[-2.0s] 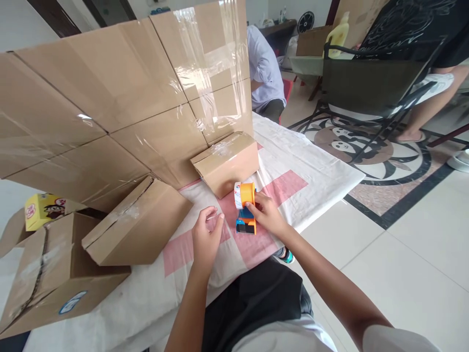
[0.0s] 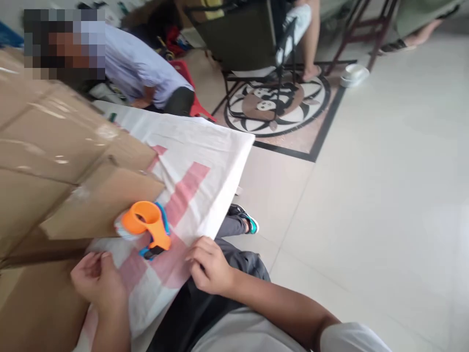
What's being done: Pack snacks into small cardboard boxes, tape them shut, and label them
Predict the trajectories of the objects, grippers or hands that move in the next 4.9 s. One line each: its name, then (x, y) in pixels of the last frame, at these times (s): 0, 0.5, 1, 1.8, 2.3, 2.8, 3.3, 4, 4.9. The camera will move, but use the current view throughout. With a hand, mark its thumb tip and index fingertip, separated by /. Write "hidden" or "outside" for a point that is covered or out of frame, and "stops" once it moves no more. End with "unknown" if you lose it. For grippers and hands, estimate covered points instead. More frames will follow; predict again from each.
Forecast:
orange and blue tape dispenser: (145, 227) (145, 227) (144, 227) (145, 235) (144, 232) (143, 235) (144, 235) (146, 234) (140, 238)
sheet of blue-bordered labels: hidden hidden hidden hidden hidden hidden hidden (148, 161) (169, 167)
mostly empty yellow label sheet: hidden hidden hidden hidden hidden hidden hidden (141, 143) (166, 147)
right hand: (190, 260)/(183, 260) (208, 264)/(203, 264) (194, 327)/(193, 309) (154, 236)/(147, 233) (148, 237)/(153, 239) (147, 237)/(151, 239) (141, 232)/(146, 233) (146, 138)/(166, 140) (174, 151)/(180, 150)

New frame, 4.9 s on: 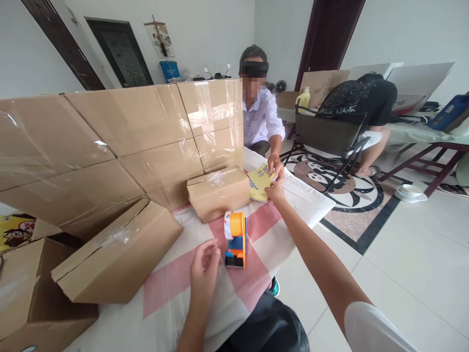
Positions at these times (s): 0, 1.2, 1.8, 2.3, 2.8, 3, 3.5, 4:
orange and blue tape dispenser: (235, 238) (234, 222) (230, 222) stops
small taped cardboard box: (119, 254) (119, 254) (119, 254) (119, 254) (119, 254) (119, 254) (127, 242) (125, 241)
small taped cardboard box: (218, 193) (218, 193) (211, 190) (211, 188) stops
sheet of blue-bordered labels: (256, 193) hidden (243, 201) stops
mostly empty yellow label sheet: (260, 178) hidden (251, 196) (249, 188) (250, 184) (244, 184) stops
left hand: (215, 247)/(212, 241) (238, 221)/(228, 201) (204, 199)/(189, 186) (202, 201)/(190, 189) (198, 205)/(186, 191) (136, 243)/(117, 229) (98, 282)/(86, 268) (46, 304)/(67, 276)

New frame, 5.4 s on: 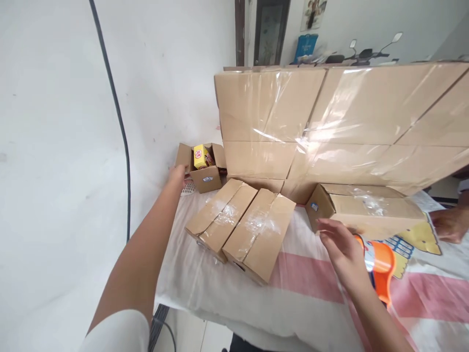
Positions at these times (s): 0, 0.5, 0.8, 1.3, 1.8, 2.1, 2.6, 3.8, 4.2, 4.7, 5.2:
orange and blue tape dispenser: (377, 268) (377, 268) (377, 268) (377, 268) (377, 268) (377, 268) (377, 268) (377, 268) (377, 268) (377, 256) outside
small cardboard box with flaps: (204, 168) (155, 137) (259, 296) (356, 304) (351, 299) (339, 296) (327, 310) (349, 313) (342, 309) (350, 305) (350, 285)
yellow snack box: (202, 156) (155, 121) (221, 201) (328, 262) (330, 276) (336, 290) (376, 337) (326, 288) (354, 280) stops
left hand: (191, 159)/(190, 162) (105, 157)/(97, 149) (179, 287)/(160, 259) (310, 272)/(298, 244) (318, 303)/(319, 284) (323, 330)/(304, 311) (284, 319)/(294, 324) (287, 319)/(301, 322) (286, 309)/(297, 307) (315, 315)/(317, 299) unknown
right hand: (320, 233)/(318, 223) (325, 235)/(318, 208) unknown

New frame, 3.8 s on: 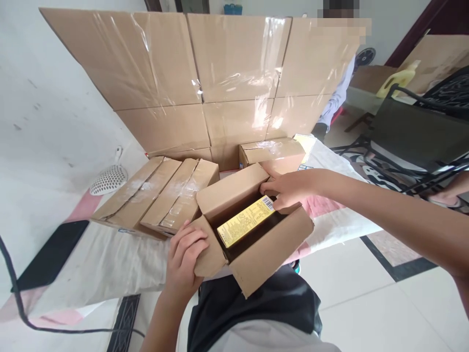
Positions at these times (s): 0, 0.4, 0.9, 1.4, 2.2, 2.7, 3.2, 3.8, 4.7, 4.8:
orange and blue tape dispenser: (285, 202) (285, 202) (281, 188) (345, 201) (374, 237) (345, 212) (327, 196) stops
small cardboard box with flaps: (251, 227) (247, 226) (256, 222) (258, 210) stops
yellow snack box: (246, 221) (255, 202) stops
left hand: (203, 250)/(211, 246) (204, 244)/(208, 237) (225, 238)/(229, 227) unknown
right hand: (277, 205)/(269, 199) (306, 193)/(290, 172) (285, 198)/(285, 196) (364, 203)/(362, 206) (402, 240)/(400, 249) unknown

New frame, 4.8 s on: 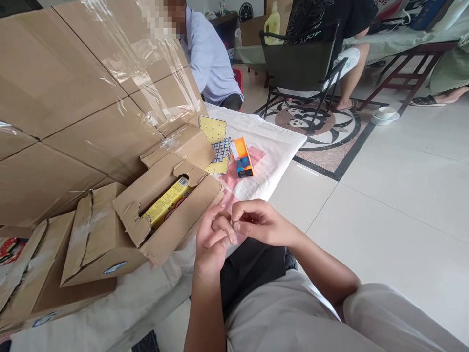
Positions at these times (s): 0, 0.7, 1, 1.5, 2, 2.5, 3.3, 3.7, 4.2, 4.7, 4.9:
small cardboard box with flaps: (169, 206) (169, 206) (169, 206) (172, 207) (182, 214) (177, 206) (171, 194) stops
left hand: (229, 236)/(223, 208) (231, 238)/(234, 239) (212, 251)/(215, 261) (166, 323)/(177, 312) (120, 305)/(131, 301) (98, 274)/(110, 267) (112, 263)/(118, 254) (107, 267)/(119, 260) (113, 261)/(122, 254) (124, 268)/(87, 247) (98, 269)/(83, 248)
right hand: (232, 228)/(242, 231) (236, 230)/(243, 237) (223, 245)/(224, 247) (147, 189)/(139, 190) (164, 195)/(161, 198) unknown

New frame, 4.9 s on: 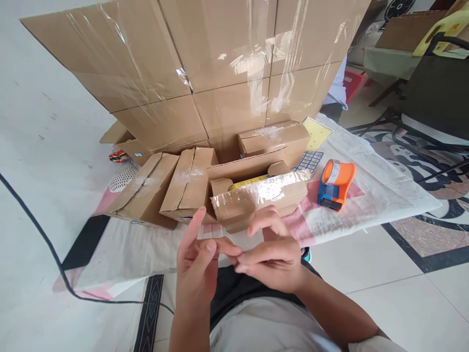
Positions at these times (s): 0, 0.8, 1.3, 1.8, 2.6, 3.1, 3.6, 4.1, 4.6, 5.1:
small taped cardboard box: (273, 140) (273, 140) (273, 140) (273, 140) (273, 140) (273, 140) (278, 143) (276, 151) (295, 149) (346, 145)
small cardboard box with flaps: (256, 190) (256, 190) (253, 198) (256, 200) (255, 201) (244, 210) (234, 214) stops
sheet of blue-bordered labels: (309, 162) (309, 162) (309, 162) (309, 162) (309, 162) (309, 162) (304, 164) (391, 104) (353, 159) (333, 196)
left hand: (212, 238)/(204, 208) (242, 205)/(245, 215) (252, 169)/(250, 177) (252, 179)/(248, 187) (260, 186)/(251, 176) (249, 191)/(244, 185) (271, 151)/(266, 139) (264, 152)/(274, 141) (355, 139)/(332, 113) (343, 191)/(346, 178)
right hand: (238, 264)/(242, 264) (248, 226)/(242, 216) (258, 181)/(270, 181) (264, 194)/(260, 189) (286, 199)/(302, 174) (343, 156)/(335, 155) (326, 135)/(322, 142) (409, 101)/(408, 105) (412, 185)/(376, 180) (364, 216)/(348, 200)

